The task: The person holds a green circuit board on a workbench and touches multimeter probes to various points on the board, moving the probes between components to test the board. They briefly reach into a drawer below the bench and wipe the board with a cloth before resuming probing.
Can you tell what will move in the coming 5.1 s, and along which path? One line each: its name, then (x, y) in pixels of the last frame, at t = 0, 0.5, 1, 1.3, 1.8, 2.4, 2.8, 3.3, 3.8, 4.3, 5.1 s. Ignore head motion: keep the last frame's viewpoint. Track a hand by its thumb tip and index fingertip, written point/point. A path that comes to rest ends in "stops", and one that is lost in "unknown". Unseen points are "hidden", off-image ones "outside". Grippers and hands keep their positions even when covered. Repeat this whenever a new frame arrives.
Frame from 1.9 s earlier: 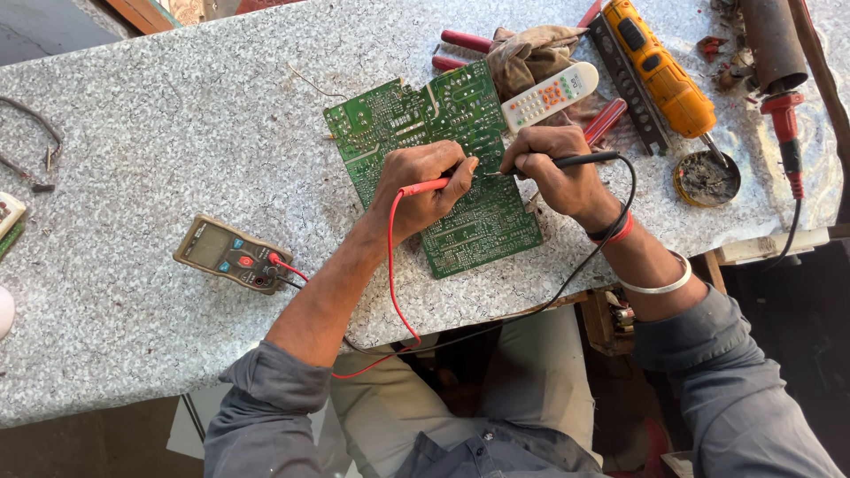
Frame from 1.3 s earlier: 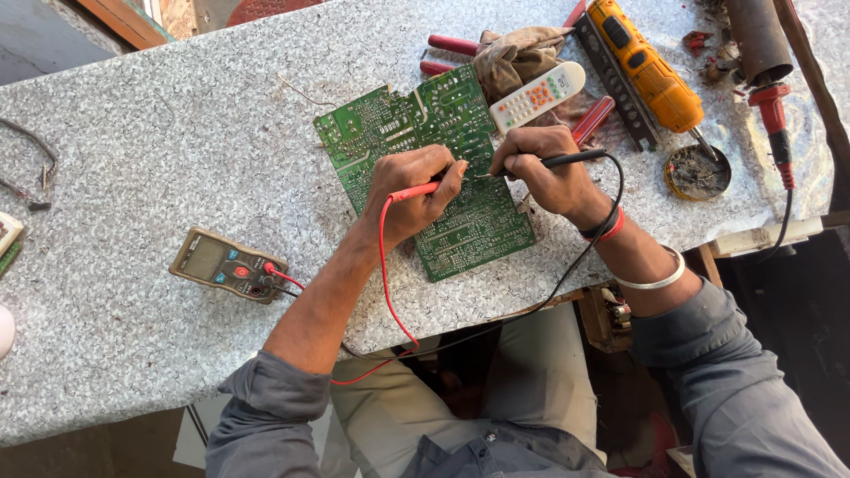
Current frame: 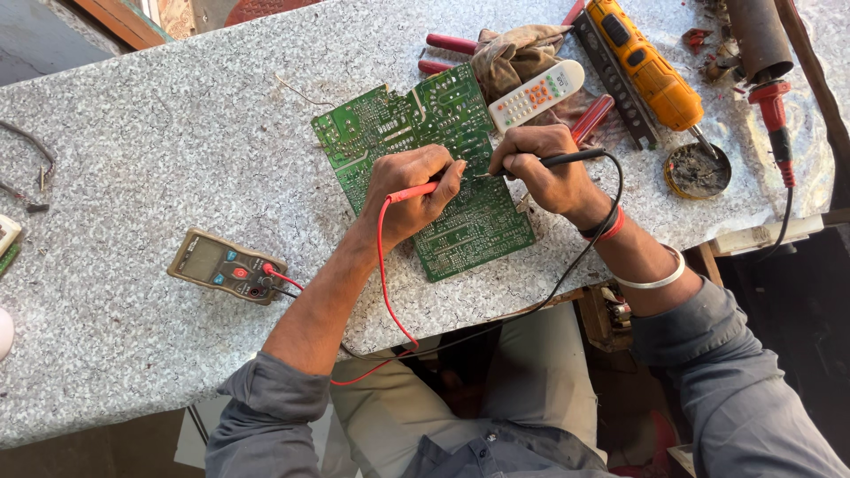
red multimeter probe: (420, 190) (420, 190) (420, 190) (421, 189) (422, 189) (423, 190) (384, 163) (372, 151) stops
left hand: (464, 166)/(444, 180) (465, 165)/(444, 178) (466, 164)/(444, 180) (465, 164)/(444, 179) (466, 165)/(445, 179) (466, 164)/(445, 176) (426, 122)/(409, 142) (419, 116)/(406, 120) stops

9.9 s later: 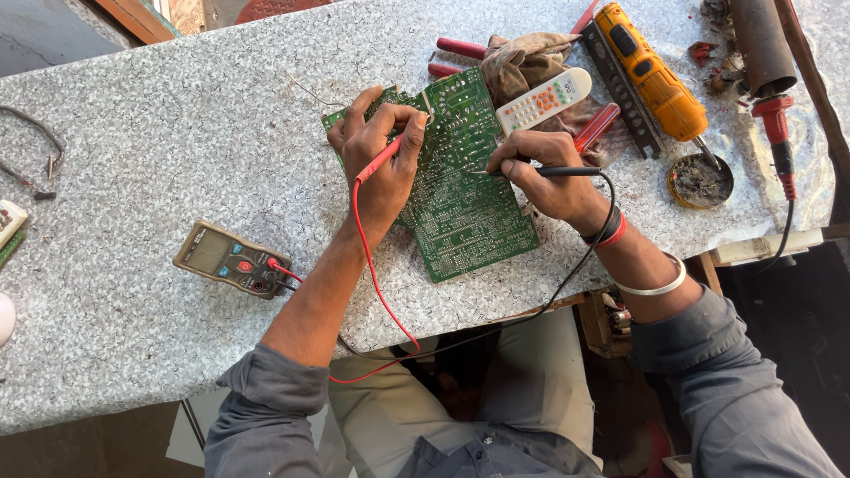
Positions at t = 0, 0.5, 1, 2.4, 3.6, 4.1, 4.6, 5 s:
red multimeter probe: (382, 157) (383, 157) (389, 160) (361, 147) (363, 149) (371, 151) stops
left hand: (428, 119)/(420, 120) (428, 119)/(421, 120) (434, 121)/(424, 121) (398, 106)/(391, 110) (399, 109)/(395, 115) (407, 111)/(401, 118) stops

